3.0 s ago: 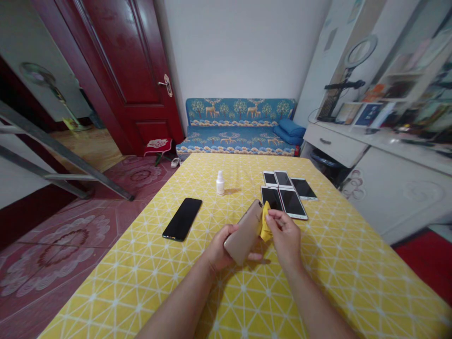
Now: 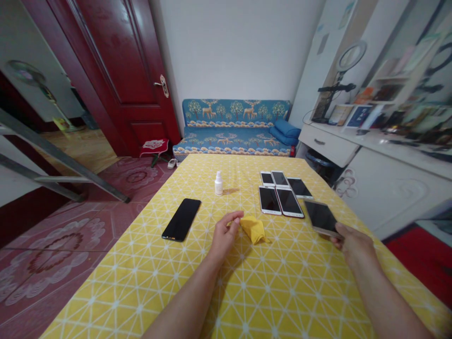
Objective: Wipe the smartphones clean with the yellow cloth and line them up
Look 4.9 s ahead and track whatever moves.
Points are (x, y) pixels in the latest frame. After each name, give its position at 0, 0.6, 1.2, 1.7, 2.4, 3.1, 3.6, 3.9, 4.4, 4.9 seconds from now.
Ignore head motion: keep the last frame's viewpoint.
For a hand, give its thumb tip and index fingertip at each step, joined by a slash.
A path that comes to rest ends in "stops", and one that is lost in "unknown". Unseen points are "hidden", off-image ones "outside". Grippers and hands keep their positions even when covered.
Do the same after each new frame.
black smartphone: (182, 219) (182, 219) (182, 219) (182, 219) (186, 219) (219, 213) (242, 220) (250, 227) (252, 232) (251, 237)
yellow cloth: (253, 228) (254, 228) (254, 229) (251, 228) (250, 225) (261, 224) (269, 215) (273, 213) (274, 210) (260, 209)
left hand: (242, 219)/(243, 214) (243, 219)/(245, 216) (243, 221)/(245, 218) (224, 214)/(229, 210) (197, 221)/(173, 203) (219, 210)/(223, 212) (232, 214)/(254, 224) (242, 224)/(257, 229) (250, 230)/(259, 234) (249, 230)/(259, 233)

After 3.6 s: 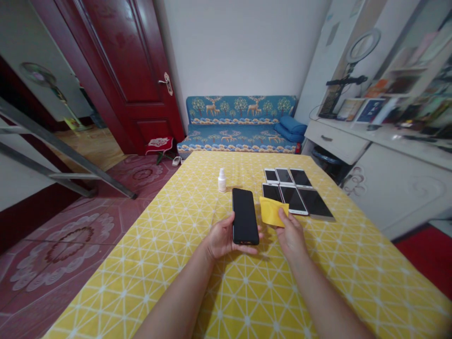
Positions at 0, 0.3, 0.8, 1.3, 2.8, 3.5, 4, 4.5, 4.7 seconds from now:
black smartphone: (244, 217) (252, 223) (255, 228) (253, 233) (236, 205) (248, 232) stops
yellow cloth: (273, 212) (276, 210) (277, 207) (263, 206) (236, 225) (260, 205) (259, 205) (261, 211) (262, 211)
left hand: (235, 211)/(256, 220) (245, 221)/(260, 225) (252, 227)/(261, 230) (252, 226)/(262, 230) (225, 206)/(248, 215) (241, 215)/(263, 235) (238, 213)/(260, 230) (240, 215)/(261, 236) (241, 215)/(262, 235)
right hand: (278, 208)/(276, 207) (282, 207)/(277, 204) (281, 208)/(275, 201) (269, 218)/(260, 208) (246, 241)/(233, 232) (264, 223)/(253, 209) (260, 224)/(253, 207) (262, 217)/(259, 208) (262, 217)/(259, 213)

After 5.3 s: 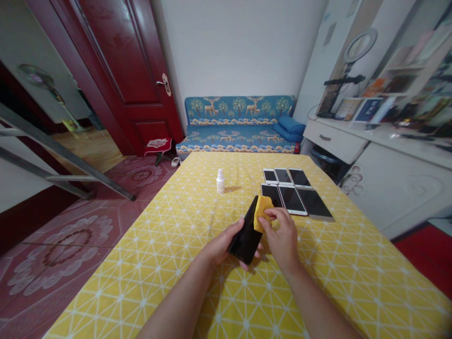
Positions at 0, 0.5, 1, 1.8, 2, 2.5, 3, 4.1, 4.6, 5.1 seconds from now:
black smartphone: (248, 233) (249, 233) (248, 231) (249, 232) (251, 233) (247, 228) (247, 227) (251, 236) (238, 214) (250, 231)
yellow cloth: (263, 212) (263, 213) (261, 210) (264, 213) (267, 215) (258, 208) (256, 210) (259, 212) (234, 237) (271, 207)
left hand: (243, 218)/(262, 238) (244, 219)/(263, 239) (241, 217)/(260, 236) (243, 218)/(262, 236) (244, 219)/(264, 237) (241, 216)/(260, 230) (240, 216)/(259, 228) (245, 218)/(264, 239) (227, 208)/(245, 222) (241, 217)/(263, 235)
right hand: (262, 216)/(265, 214) (264, 217)/(265, 213) (261, 219)/(260, 217) (270, 216)/(268, 218) (274, 214)/(272, 214) (264, 221)/(264, 210) (259, 223)/(256, 217) (262, 222)/(253, 212) (241, 247)/(227, 244) (277, 215)/(271, 206)

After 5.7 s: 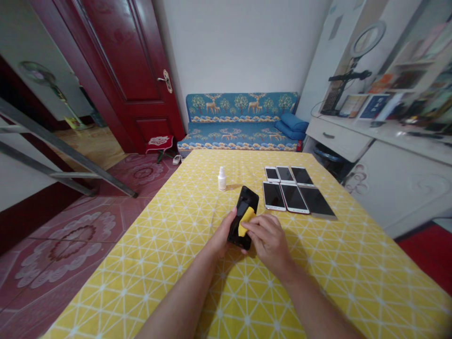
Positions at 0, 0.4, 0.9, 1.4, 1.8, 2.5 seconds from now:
black smartphone: (244, 217) (231, 205) (225, 197) (234, 201) (233, 199) (238, 203)
yellow cloth: (246, 220) (247, 223) (258, 221) (258, 221) (259, 220) (256, 222)
left hand: (237, 209)/(251, 220) (223, 202)/(240, 205) (233, 218)/(231, 205) (241, 201)/(233, 203) (249, 210)/(234, 191) (241, 203)/(229, 194)
right hand: (252, 229)/(242, 226) (259, 231)/(249, 225) (264, 216)/(262, 212) (262, 215)/(260, 212) (265, 214)/(263, 211) (259, 217)/(256, 214)

